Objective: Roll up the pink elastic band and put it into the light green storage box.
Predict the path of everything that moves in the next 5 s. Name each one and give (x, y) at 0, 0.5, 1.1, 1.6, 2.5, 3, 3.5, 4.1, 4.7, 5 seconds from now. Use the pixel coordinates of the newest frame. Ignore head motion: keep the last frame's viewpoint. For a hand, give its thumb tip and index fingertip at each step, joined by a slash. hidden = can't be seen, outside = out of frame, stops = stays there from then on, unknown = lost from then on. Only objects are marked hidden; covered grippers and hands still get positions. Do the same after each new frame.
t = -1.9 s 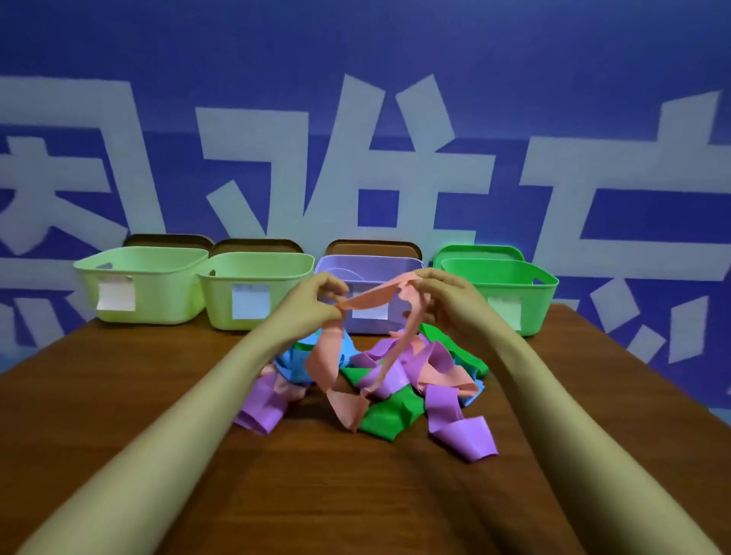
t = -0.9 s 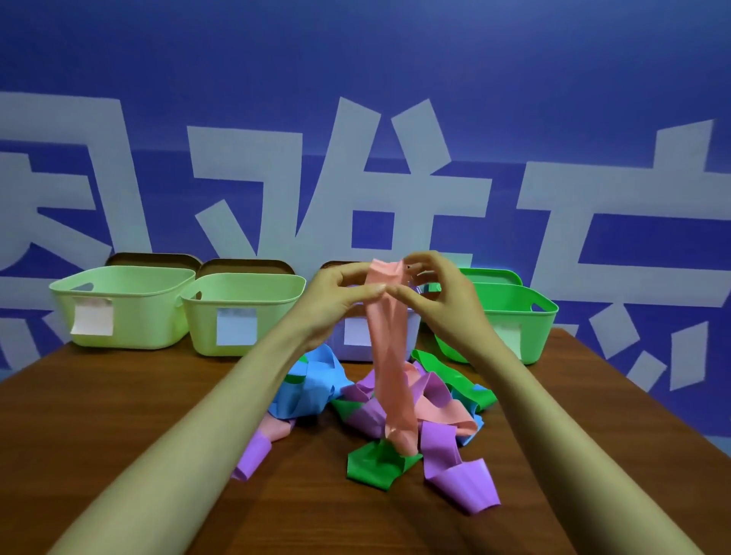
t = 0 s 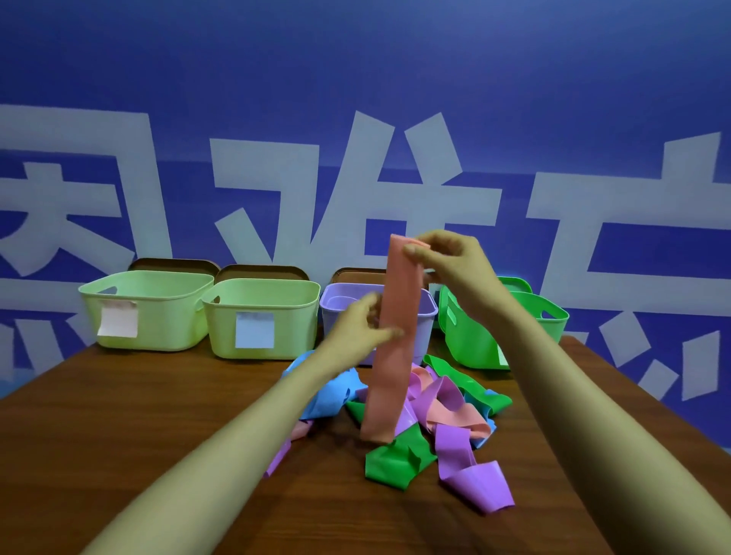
pink elastic band: (394, 338) (403, 333) (397, 515) (397, 504) (395, 492) stops
left hand: (401, 329)/(399, 308) (409, 326)/(398, 303) (400, 423)/(397, 415) (390, 396)/(389, 392) (388, 384)/(390, 385) (394, 395)/(394, 387) (390, 397)/(391, 390) stops
right hand: (406, 250)/(404, 253) (410, 259)/(411, 257) (392, 383)/(395, 383) (398, 391)/(394, 383) (404, 386)/(397, 385) (404, 399)/(401, 387) (400, 394)/(396, 395) (399, 407)/(402, 392) (401, 397)/(402, 393) (400, 407)/(404, 390)

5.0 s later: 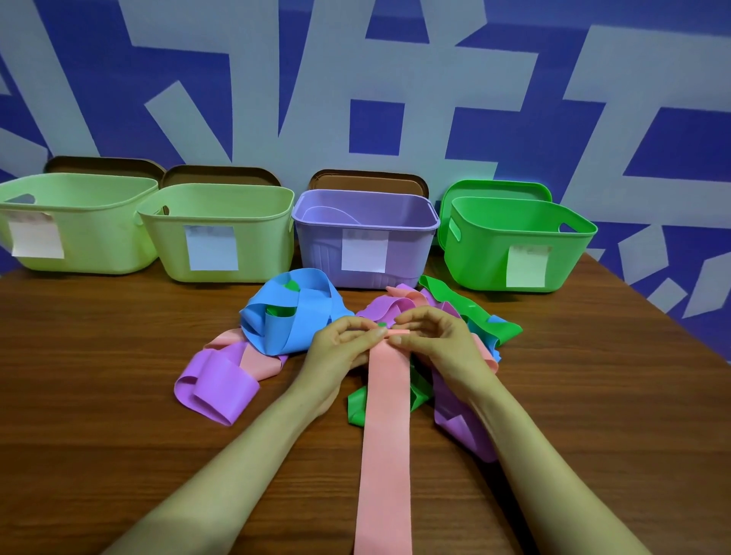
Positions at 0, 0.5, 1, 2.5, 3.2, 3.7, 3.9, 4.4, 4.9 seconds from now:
pink elastic band: (386, 437) (380, 434) (385, 428) (389, 403) (385, 396) (392, 373) (406, 354) (403, 332) (374, 385)
left hand: (383, 331)/(380, 326) (377, 334)/(372, 319) (381, 325)/(380, 324) (379, 328)/(376, 324) (381, 332)/(375, 322) (399, 350)/(393, 330) (410, 363)/(410, 340) (389, 279)/(389, 290) (375, 332)/(376, 326)
right hand: (391, 343)/(396, 323) (395, 317)/(387, 326) (390, 332)/(391, 323) (393, 338)/(390, 320) (392, 327)/(389, 329) (404, 317)/(404, 306) (414, 305)/(418, 293) (408, 294)/(416, 279) (386, 328)/(386, 331)

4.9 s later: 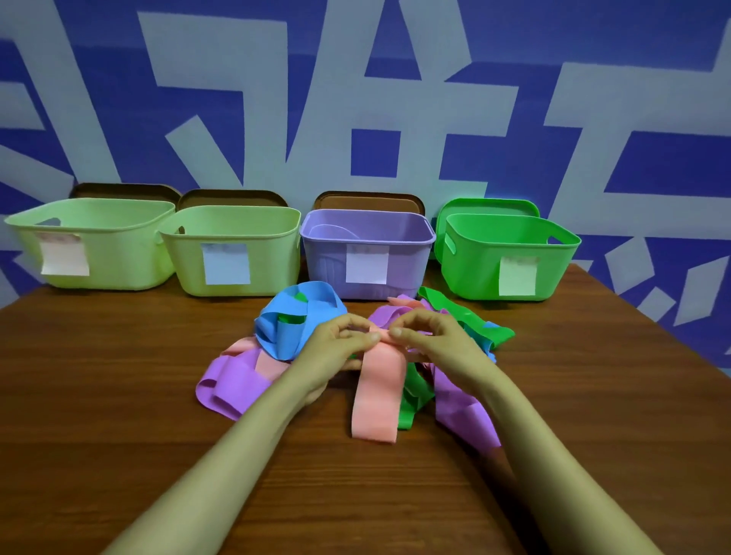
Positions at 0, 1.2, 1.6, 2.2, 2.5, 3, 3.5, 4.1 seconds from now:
pink elastic band: (379, 383) (385, 372) (384, 362) (383, 354) (381, 358) (384, 353) (385, 350) (373, 335)
left hand: (380, 335)/(380, 330) (382, 344)/(376, 326) (378, 338)/(374, 331) (379, 340)/(376, 330) (375, 337)/(374, 331) (381, 356)/(376, 327) (381, 345)/(381, 337) (368, 329)/(368, 320)
right hand: (389, 331)/(389, 334) (391, 338)/(392, 332) (387, 352)/(390, 327) (391, 344)/(389, 330) (387, 354)/(386, 331) (388, 347)/(384, 340) (386, 360)/(387, 340) (381, 328)/(379, 318)

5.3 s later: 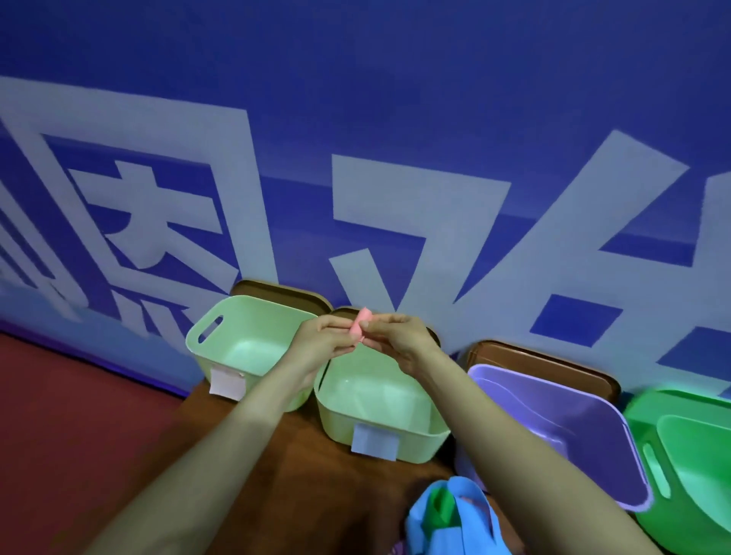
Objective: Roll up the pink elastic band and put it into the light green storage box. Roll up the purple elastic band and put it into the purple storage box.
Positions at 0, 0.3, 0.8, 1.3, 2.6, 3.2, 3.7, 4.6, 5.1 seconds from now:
pink elastic band: (360, 324) (299, 309) (246, 337) (240, 345) (243, 348) (243, 348) (243, 348) hidden hidden
left hand: (358, 337)/(356, 328) (298, 320)/(297, 315) (247, 312)/(251, 327) (242, 320)/(238, 340) (263, 279)/(274, 295) (598, 515)/(607, 520) outside outside outside
right hand: (359, 324)/(361, 323) (296, 310)/(301, 312) (245, 340)/(248, 337) (235, 345)/(236, 350) (300, 281)/(294, 279) (693, 527)/(685, 522) outside outside outside

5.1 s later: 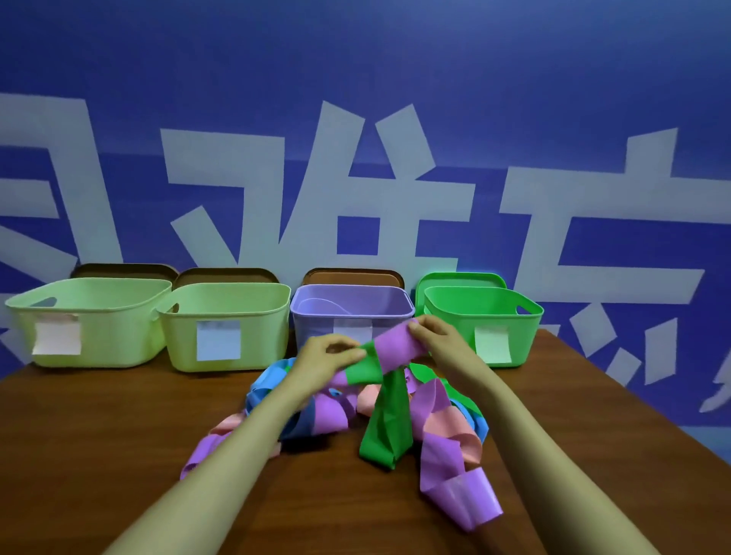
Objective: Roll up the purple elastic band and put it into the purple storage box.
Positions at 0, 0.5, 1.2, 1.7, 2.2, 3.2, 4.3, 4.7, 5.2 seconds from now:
purple elastic band: (443, 446) (449, 477) (403, 403) (369, 403) (384, 413) (391, 391) (381, 450) (390, 460) (379, 335)
green elastic band: (387, 406) (395, 427) (377, 415) stops
pink elastic band: (453, 430) (453, 430) (431, 384) (393, 387) (367, 395) (391, 333) (386, 376) (423, 400) (413, 413)
purple elastic band: (329, 410) (332, 457) stops
left hand: (363, 356)/(362, 352) (399, 430)/(393, 399) (420, 378)/(402, 376) (376, 346)/(384, 345) (362, 350)/(365, 350) (328, 383)/(325, 378) (395, 330)/(401, 306) (368, 439)/(389, 418) (354, 293)/(357, 293)
right hand: (406, 325)/(407, 334) (436, 410)/(431, 402) (425, 320)/(424, 319) (408, 340)/(408, 340) (382, 358)/(395, 362) (434, 312)/(422, 308) (388, 380)/(379, 331) (445, 331)/(441, 335) (401, 405)/(385, 383)

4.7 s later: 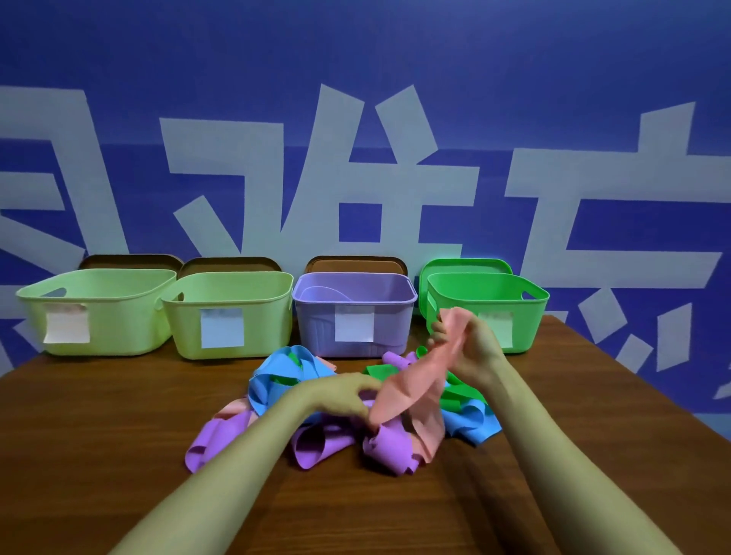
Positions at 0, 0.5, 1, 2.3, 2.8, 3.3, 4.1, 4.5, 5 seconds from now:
purple elastic band: (389, 443) (378, 320) (371, 346) (388, 353) (405, 377) (356, 402) (386, 366) (393, 350) (364, 363)
pink elastic band: (420, 383) (412, 396) (426, 350) (438, 417) stops
left hand: (369, 423)/(390, 402) (354, 278)/(357, 279) (363, 335)/(345, 347) (378, 318)/(373, 299) (371, 290)/(374, 306) (399, 338)/(395, 303) (391, 276)/(397, 262) (413, 272)/(391, 236) (397, 265)/(414, 252)
right hand: (444, 315)/(441, 319) (401, 390)/(386, 368) (428, 326)/(418, 317) (423, 293)/(414, 284) (427, 293)/(420, 294) (427, 291)/(429, 298) (406, 264)/(402, 272) (394, 241)/(397, 228) (396, 242)/(397, 242)

